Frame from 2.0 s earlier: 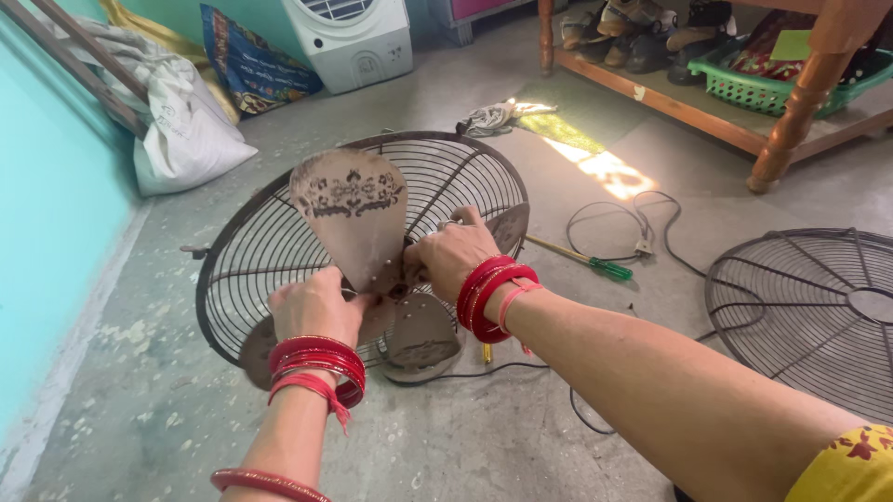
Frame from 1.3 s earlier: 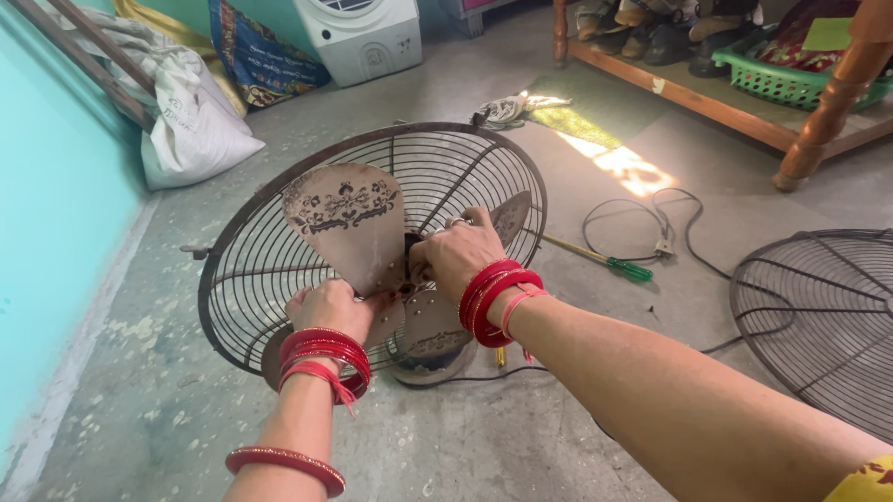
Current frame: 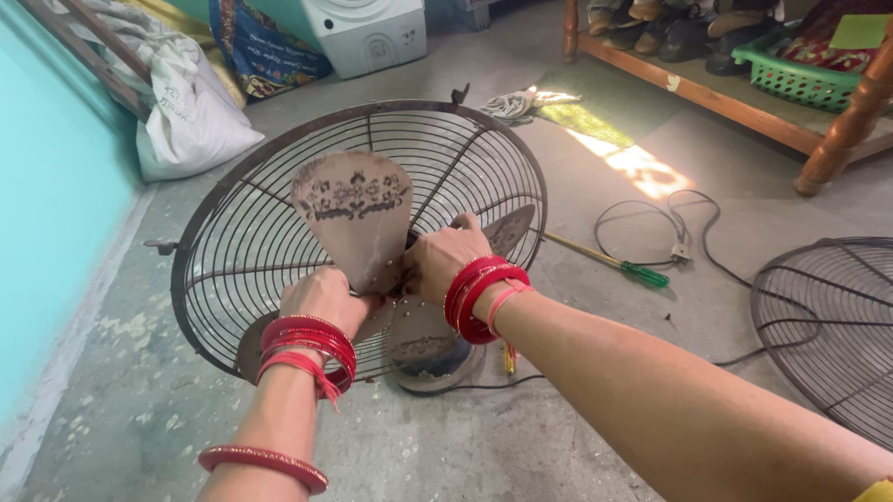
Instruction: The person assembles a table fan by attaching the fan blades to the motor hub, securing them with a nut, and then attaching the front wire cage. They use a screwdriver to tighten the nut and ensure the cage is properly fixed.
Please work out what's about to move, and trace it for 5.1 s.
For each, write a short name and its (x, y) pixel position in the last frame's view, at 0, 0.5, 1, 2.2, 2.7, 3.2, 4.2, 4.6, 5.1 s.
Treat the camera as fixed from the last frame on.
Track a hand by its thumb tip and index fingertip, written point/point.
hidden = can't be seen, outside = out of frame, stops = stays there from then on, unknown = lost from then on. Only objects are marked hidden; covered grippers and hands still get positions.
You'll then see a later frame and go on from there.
table fan body with rear wire cage: (363, 243) (361, 237) (361, 239) (361, 241) (376, 262) (290, 269) (253, 383) (250, 383) (216, 390)
patterned metal fan blade assembly: (396, 290) (396, 285) (393, 287) (391, 282) (414, 281) (357, 273) (256, 363) (238, 365) (234, 374)
left hand: (383, 297)/(356, 295) (383, 297)/(383, 273) (371, 299)/(360, 272) (266, 187)/(156, 175) (269, 182)/(235, 205) (130, 228)/(101, 256) outside outside (265, 388)/(174, 364)
right hand: (416, 285)/(408, 278) (409, 287)/(419, 259) (409, 282)/(415, 256) (400, 282)/(440, 281) (418, 280)/(443, 252) (355, 271)/(375, 230) (257, 359)/(253, 333) (238, 367)/(248, 342) (237, 375)/(240, 359)

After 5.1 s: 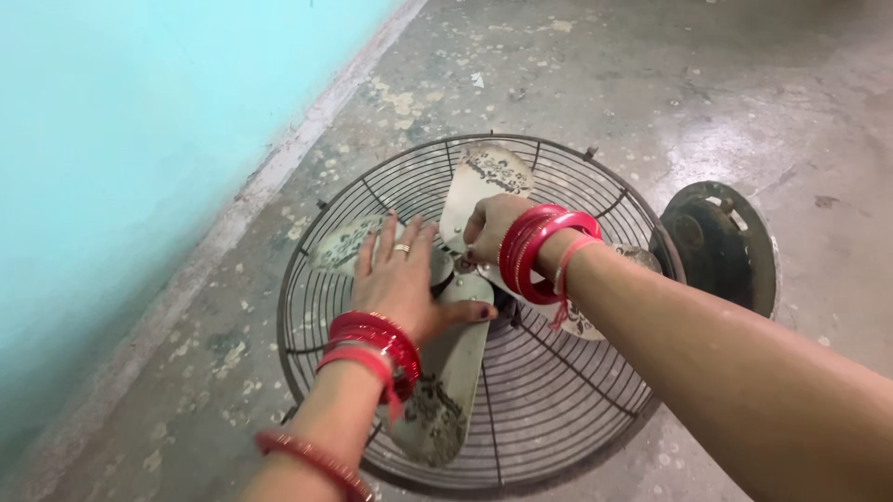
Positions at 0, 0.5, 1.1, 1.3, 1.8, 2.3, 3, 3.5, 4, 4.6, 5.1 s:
table fan body with rear wire cage: (481, 304) (481, 304) (481, 304) (481, 304) (481, 304) (481, 304) (481, 304) (481, 304) (461, 293) (483, 315) (538, 295)
patterned metal fan blade assembly: (466, 262) (448, 265) (451, 251) (445, 246) (443, 258) (445, 249) (453, 256) (436, 260) (444, 258) (463, 284) (530, 250)
left hand: (492, 308)/(424, 216) (491, 307)/(427, 215) (474, 313)/(443, 202) (467, 315)/(447, 203) (459, 323)/(445, 212) (449, 295)/(388, 174) (417, 289)/(415, 225) (426, 296)/(421, 250) (306, 287)/(250, 286) (320, 302)/(257, 317) (349, 220)/(278, 225)
right hand: (467, 263)/(474, 244) (443, 236)/(428, 204) (466, 232)/(456, 189) (458, 229)/(453, 187) (461, 218)/(463, 166) (448, 254)/(441, 208) (460, 247)/(461, 204) (446, 282)/(452, 233) (419, 299)/(431, 224) (423, 334)/(413, 240) (477, 281)/(480, 182)

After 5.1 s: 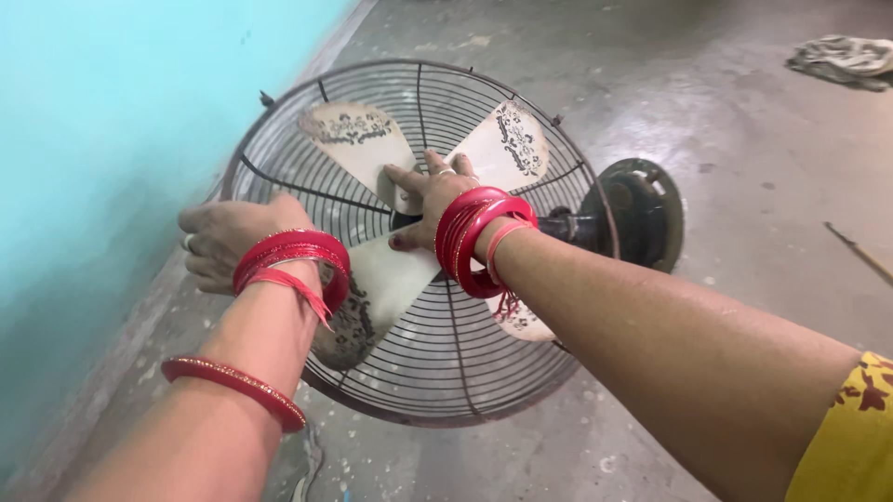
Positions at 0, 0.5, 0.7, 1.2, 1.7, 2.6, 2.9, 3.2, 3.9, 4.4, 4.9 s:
table fan body with rear wire cage: (426, 240) (497, 183) (564, 171) (740, 176) (755, 164) (738, 152) (744, 148) (708, 158) (727, 159) (752, 129) (755, 151)
patterned metal fan blade assembly: (435, 219) (524, 191) (599, 188) (724, 229) (724, 208) (767, 194) (766, 191) (738, 186) (750, 169) (770, 153) (777, 177)
left hand: (273, 212)/(206, 222) (360, 83)/(312, 79) (495, 6)/outside outside (846, 46)/outside (743, 170)/(742, 138) (717, 159)/(732, 135) (733, 159)/(724, 155) (741, 157)/(758, 123) (738, 150)/(739, 127) (771, 156)/(778, 128)
right hand: (392, 250)/(385, 168) (503, 204)/(521, 103) (573, 192)/(632, 85) (705, 201)/(840, 134) (721, 190)/(833, 175) (865, 140)/(847, 108) (853, 120)/(812, 77) (859, 120)/(838, 109) (807, 173)/(782, 147) (815, 169)/(793, 147) (812, 185)/(777, 168)

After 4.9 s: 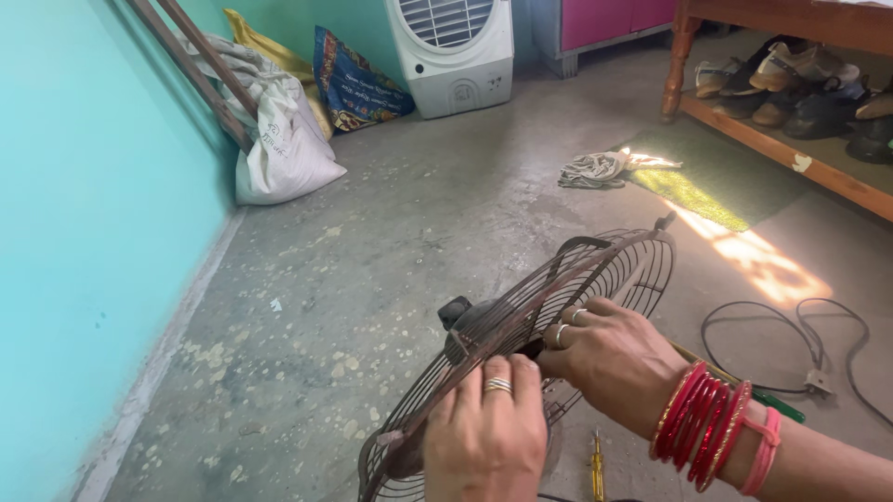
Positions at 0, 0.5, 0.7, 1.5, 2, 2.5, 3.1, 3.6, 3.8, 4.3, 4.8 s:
table fan body with rear wire cage: (513, 360) (515, 371) (510, 387) (522, 418) (518, 386) (518, 369) (505, 357) (561, 347) (564, 355) (511, 360) (519, 382)
patterned metal fan blade assembly: (533, 383) (521, 402) (521, 419) (562, 417) (547, 387) (536, 385) (535, 373) (614, 349) (584, 362) (516, 392) (551, 400)
left hand: (515, 380)/(511, 355) (493, 401)/(478, 368) (527, 397)/(507, 371) (558, 437)/(572, 371) (531, 444)/(537, 366) (526, 406)/(516, 372) (521, 377)/(512, 362) (512, 373)/(501, 366) (515, 388)/(504, 383) (529, 416)/(511, 410) (542, 443)/(533, 400)
right hand: (562, 374)/(537, 362) (541, 396)/(507, 375) (550, 367)/(533, 345) (586, 395)/(555, 357) (618, 374)/(563, 353) (565, 376)/(545, 370) (573, 341)/(547, 346) (566, 376)/(558, 381) (561, 377)/(556, 379) (592, 317)/(595, 320) (605, 373)/(579, 373)

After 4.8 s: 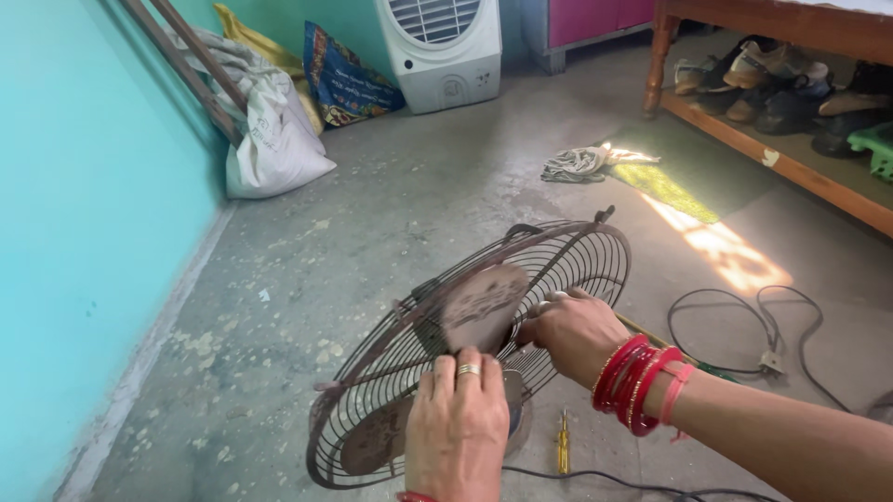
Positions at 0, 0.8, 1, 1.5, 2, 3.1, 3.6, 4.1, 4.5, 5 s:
table fan body with rear wire cage: (472, 349) (473, 339) (478, 343) (478, 316) (450, 294) (439, 324) (443, 336) (477, 354) (498, 356) (495, 340)
patterned metal fan blade assembly: (497, 363) (485, 364) (496, 366) (488, 356) (478, 337) (480, 361) (470, 359) (495, 369) (513, 377) (506, 362)
left hand: (485, 394)/(479, 360) (480, 414)/(467, 349) (486, 409)/(471, 352) (497, 428)/(456, 396) (494, 384)/(446, 380) (493, 389)/(426, 405) (462, 388)/(459, 363) (450, 379)/(449, 375) (460, 380)/(455, 368) (442, 366)/(444, 360)
right hand: (544, 341)/(525, 342) (501, 354)/(489, 351) (504, 353)/(488, 345) (500, 377)/(530, 346) (497, 374)/(506, 355) (516, 390)/(518, 349) (534, 373)/(498, 352) (529, 363)/(500, 349) (528, 359)/(500, 348) (512, 345)/(480, 337)

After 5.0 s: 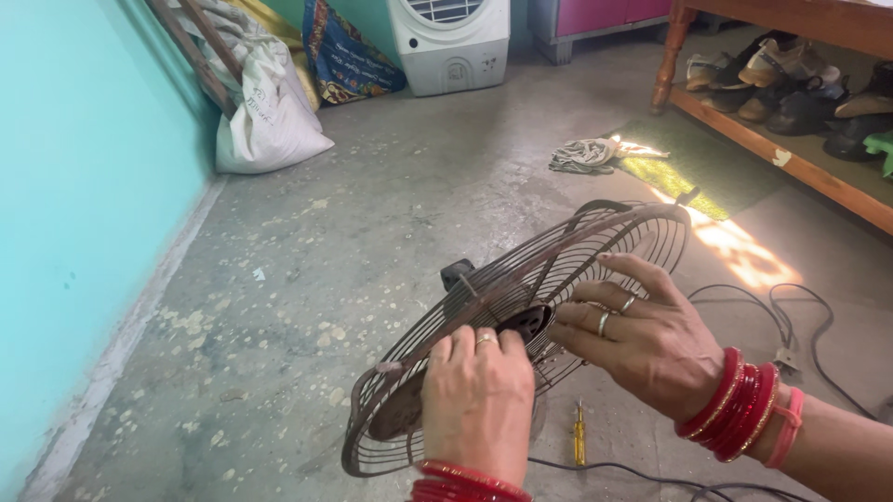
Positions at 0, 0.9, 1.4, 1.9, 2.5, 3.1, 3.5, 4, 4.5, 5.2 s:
table fan body with rear wire cage: (511, 332) (490, 334) (496, 326) (508, 334) (480, 318) stops
patterned metal fan blade assembly: (530, 356) (527, 352) (527, 352) (533, 357) (505, 366) (505, 366) (505, 366) (505, 366) (505, 366) (521, 335)
small dark nut: hidden hidden hidden hidden hidden hidden hidden (759, 364) (740, 342) hidden
left hand: (499, 358)/(500, 352) (521, 383)/(525, 315) (523, 372)/(509, 325) (521, 378)/(501, 339) (584, 385)/(578, 370) (789, 433)/(797, 429) (766, 434)/(769, 426) (773, 365)/(766, 353) (723, 342)/(712, 321) (524, 303)/(527, 316)
right hand: (581, 338)/(548, 329) (605, 348)/(574, 332) (599, 360)/(566, 343) (602, 369)/(572, 349) (594, 348)/(580, 336) (805, 408)/(788, 401) (798, 435)/(784, 426) (766, 367)/(754, 360) (730, 337)/(710, 325) (571, 319)/(548, 313)

